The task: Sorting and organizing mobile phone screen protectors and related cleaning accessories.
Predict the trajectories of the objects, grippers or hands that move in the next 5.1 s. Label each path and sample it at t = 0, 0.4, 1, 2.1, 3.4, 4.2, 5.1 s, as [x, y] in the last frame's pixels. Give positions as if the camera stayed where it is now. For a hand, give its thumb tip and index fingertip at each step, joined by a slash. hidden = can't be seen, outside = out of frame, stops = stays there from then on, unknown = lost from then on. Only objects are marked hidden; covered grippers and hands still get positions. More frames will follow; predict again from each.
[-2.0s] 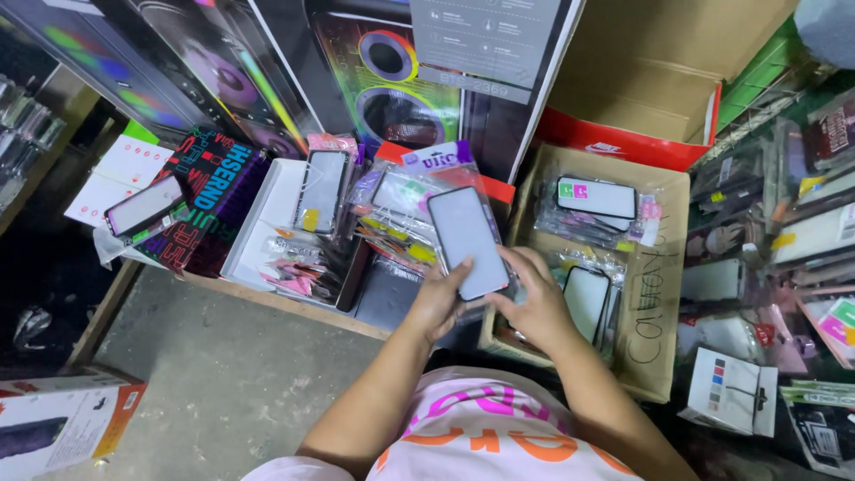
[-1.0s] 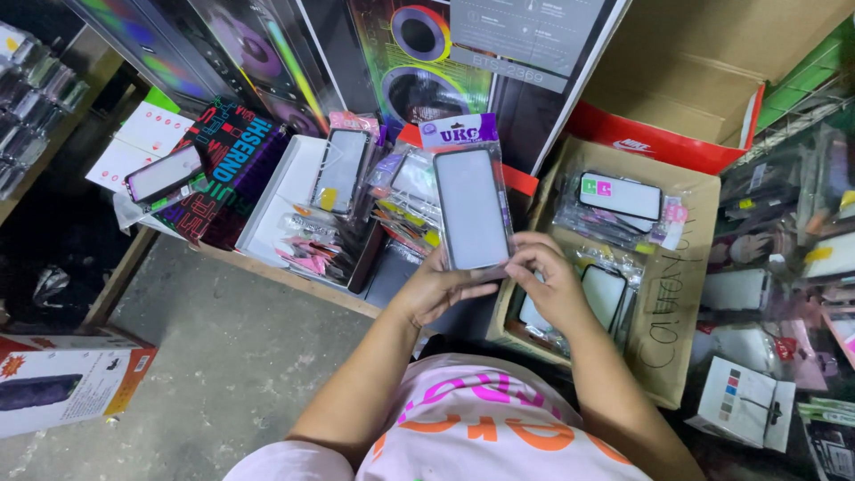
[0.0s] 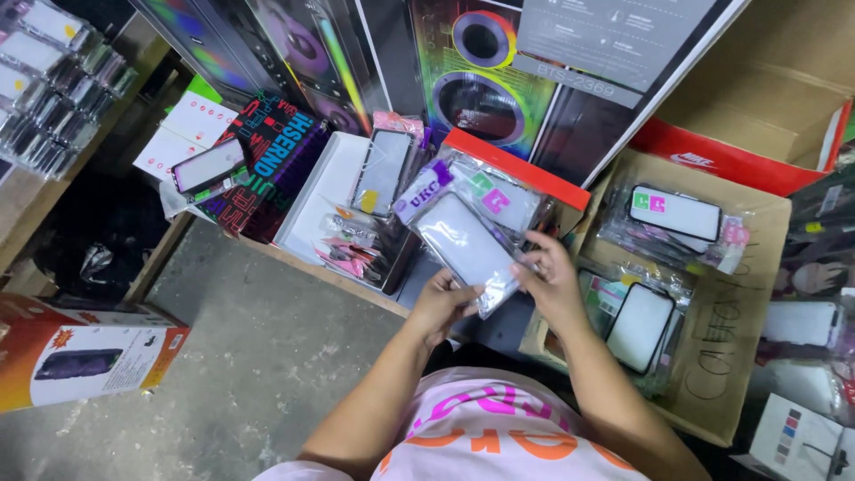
screen protector in purple UKC packet: [466, 244] [485, 203] [481, 192] [479, 182] stops
black-edged screen protector: [640, 327] [640, 327] [640, 327] [642, 326] [676, 288] [679, 228] [604, 218]
clear plastic sleeve with barcode and yellow sticker: hidden hidden hidden [638, 326] [621, 264] [538, 201] [527, 198]
left hand: [481, 288]/[475, 275] [497, 236]/[503, 249] [475, 220]/[482, 228] [615, 318]/[598, 307] [615, 223]/[672, 254] [553, 242]/[549, 246] [564, 240]/[565, 228]
right hand: [514, 270]/[527, 237] [528, 228]/[560, 192] [510, 222]/[515, 201] [646, 338]/[675, 327] [732, 295]/[743, 261] [700, 269]/[682, 242] [643, 245]/[633, 237]

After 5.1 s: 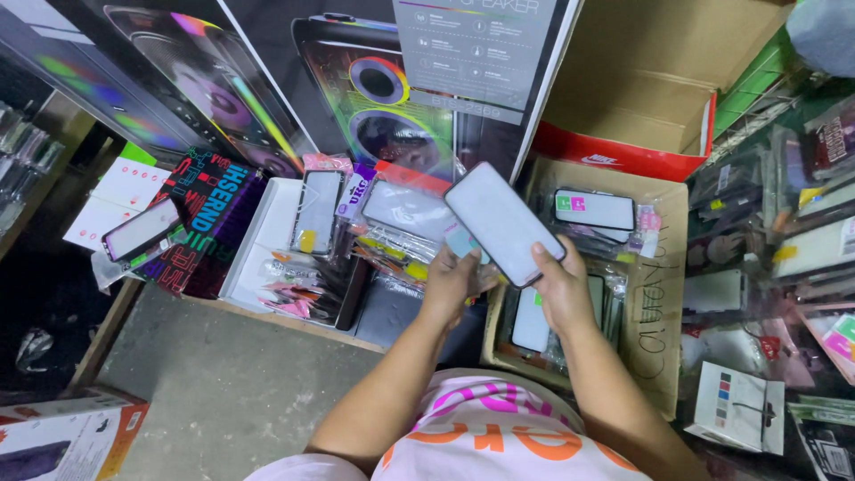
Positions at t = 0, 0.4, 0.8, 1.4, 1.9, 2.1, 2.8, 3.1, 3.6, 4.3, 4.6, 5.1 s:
black-edged screen protector: [504, 224] [502, 240] [505, 242] [544, 233] [502, 247] [493, 257] [484, 247] [465, 241] [477, 226] [484, 229] [484, 237] [470, 228]
clear plastic sleeve with barcode and yellow sticker: [438, 218] [399, 209] [387, 214] [394, 211] [392, 211] [399, 203] [437, 211] [438, 212] [470, 218] [480, 218] [480, 230] [467, 223]
left hand: [477, 251]/[478, 240] [436, 228]/[436, 219] [423, 222]/[427, 215] [413, 218]/[419, 211] [422, 216]/[431, 205] [429, 217]/[435, 206] [480, 247]/[483, 240] [463, 242]/[454, 221] [493, 267]/[494, 243] [493, 280]/[493, 239] [492, 270]/[499, 247] [496, 283]/[486, 237]
right hand: [538, 244]/[534, 238] [537, 259]/[535, 260] [536, 263]/[532, 260] [576, 256]/[573, 254] [532, 271]/[530, 274] [526, 276]/[526, 277] [521, 262]/[515, 259] [508, 305]/[531, 237] [509, 281]/[529, 230] [515, 283]/[522, 274] [523, 280]/[522, 273] [525, 291]/[521, 277]

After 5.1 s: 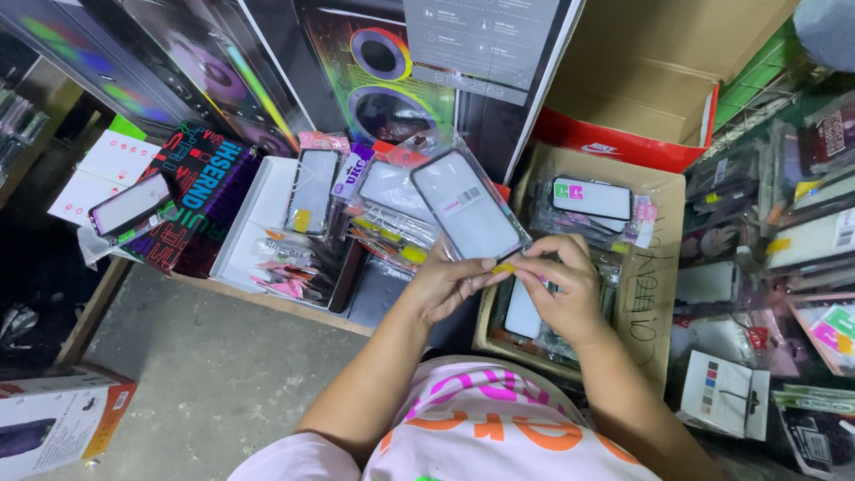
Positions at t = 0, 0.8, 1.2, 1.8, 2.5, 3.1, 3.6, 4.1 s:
black-edged screen protector: [465, 208] [471, 210] [470, 208] [484, 214] [440, 242] [400, 232] [401, 188] [407, 189]
clear plastic sleeve with barcode and yellow sticker: [462, 203] [468, 205] [467, 203] [478, 203] [436, 236] [400, 227] [396, 188] [402, 188]
left hand: [489, 264]/[481, 219] [492, 268]/[485, 225] [488, 263]/[491, 223] [493, 258]/[499, 230] [450, 289]/[447, 248] [382, 265]/[376, 249] [399, 221]/[398, 234] [488, 265]/[489, 270]
right hand: [517, 273]/[515, 259] [518, 277]/[519, 264] [529, 267]/[536, 263] [522, 252]/[526, 244] [462, 267]/[469, 224] [413, 250]/[421, 206] [404, 225]/[400, 196] [543, 267]/[566, 249]

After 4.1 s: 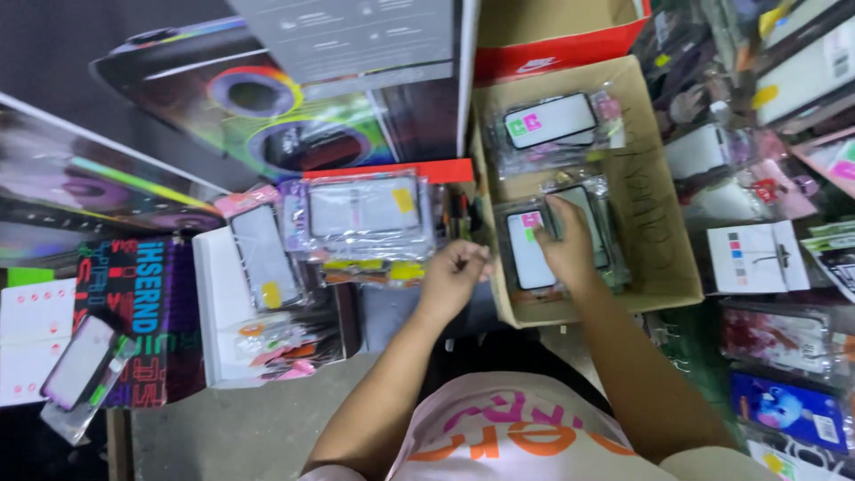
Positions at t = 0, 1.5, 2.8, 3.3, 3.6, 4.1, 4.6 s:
black-edged bluish screen protector: [581, 224] [573, 227] [515, 246] [504, 258] [505, 236] [511, 243] [512, 224]
clear plastic sleeve with small label: hidden [559, 227] [453, 230] [447, 264] [472, 276] [466, 282] [469, 257]
left hand: [483, 254]/[486, 258] [546, 220]/[531, 188] [497, 270]/[478, 253] [475, 279]/[447, 253] [434, 283]/[433, 254] [430, 282]/[432, 255] [484, 277]/[473, 249]
right hand: [534, 225]/[550, 196] [596, 208]/[596, 173] [555, 264]/[568, 230] [534, 305]/[561, 226] [543, 277]/[532, 234] [565, 275]/[534, 233] [545, 236]/[533, 190]

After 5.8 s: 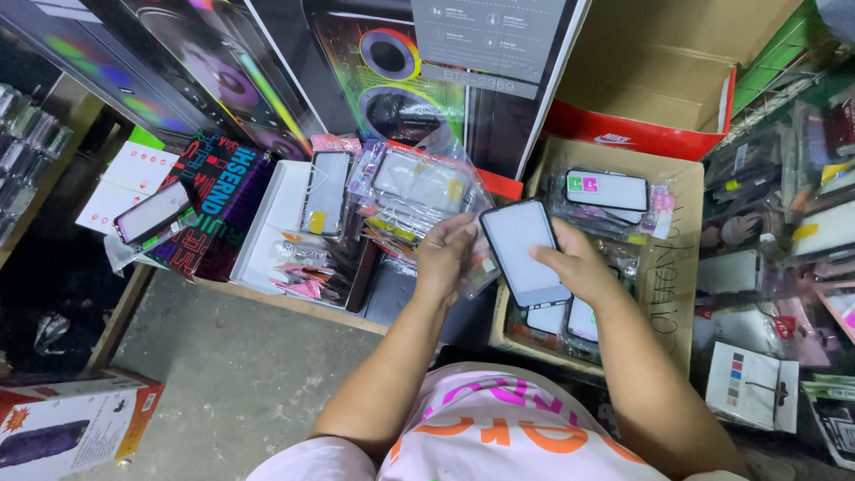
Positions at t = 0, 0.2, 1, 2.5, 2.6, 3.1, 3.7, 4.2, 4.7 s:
black-edged bluish screen protector: [526, 254] [529, 247] [557, 247] [506, 264] [507, 262] [513, 247] [489, 217] [481, 209] [498, 219]
clear plastic sleeve with small label: [454, 214] [454, 221] [481, 244] [446, 198] [444, 194] [485, 202] [486, 209] [479, 203] [496, 208]
left hand: [470, 228]/[473, 218] [464, 226]/[465, 216] [489, 263]/[497, 242] [473, 227]/[474, 212] [450, 215]/[466, 207] [475, 226]/[500, 235] [484, 224]/[491, 208] [486, 236]/[486, 212] [502, 253]/[502, 225]
right hand: [531, 251]/[524, 229] [534, 244]/[528, 228] [569, 244]/[559, 217] [529, 312]/[542, 206] [531, 333]/[526, 233] [540, 312]/[555, 224] [510, 283]/[529, 217] [516, 301]/[524, 233] [516, 264]/[524, 257]

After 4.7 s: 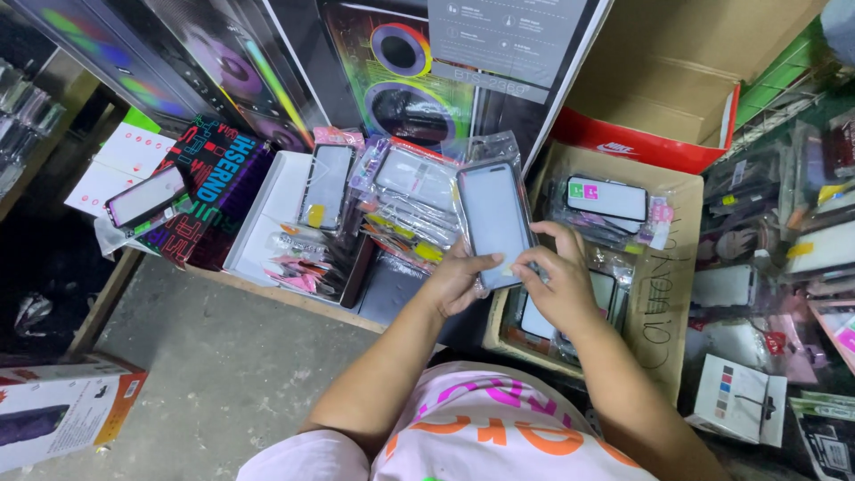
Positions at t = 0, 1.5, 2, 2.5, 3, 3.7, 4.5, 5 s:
black-edged bluish screen protector: [496, 224] [415, 189] [411, 182] stops
clear plastic sleeve with small label: [494, 214] [410, 187] [406, 180] stops
screen protector with green and pink wipes: [600, 294] [600, 294] [581, 297] [587, 309] [602, 296] [603, 264] [581, 236] [530, 250]
clear plastic sleeve with pink sticker: hidden hidden hidden [582, 325] [588, 313] [548, 309] [489, 235] [450, 222]
left hand: [499, 259]/[500, 231] [419, 222]/[425, 227] [498, 257]/[504, 262] [570, 321]/[564, 306] [583, 299]/[577, 288] [541, 255]/[556, 252] [432, 246]/[511, 221] [496, 254]/[488, 229]
right hand: [513, 271]/[521, 264] [456, 203]/[461, 195] [565, 272]/[572, 264] [592, 320]/[602, 313] [612, 309]/[631, 298] [620, 244]/[625, 231] [611, 239]/[621, 237] [560, 256]/[564, 256]

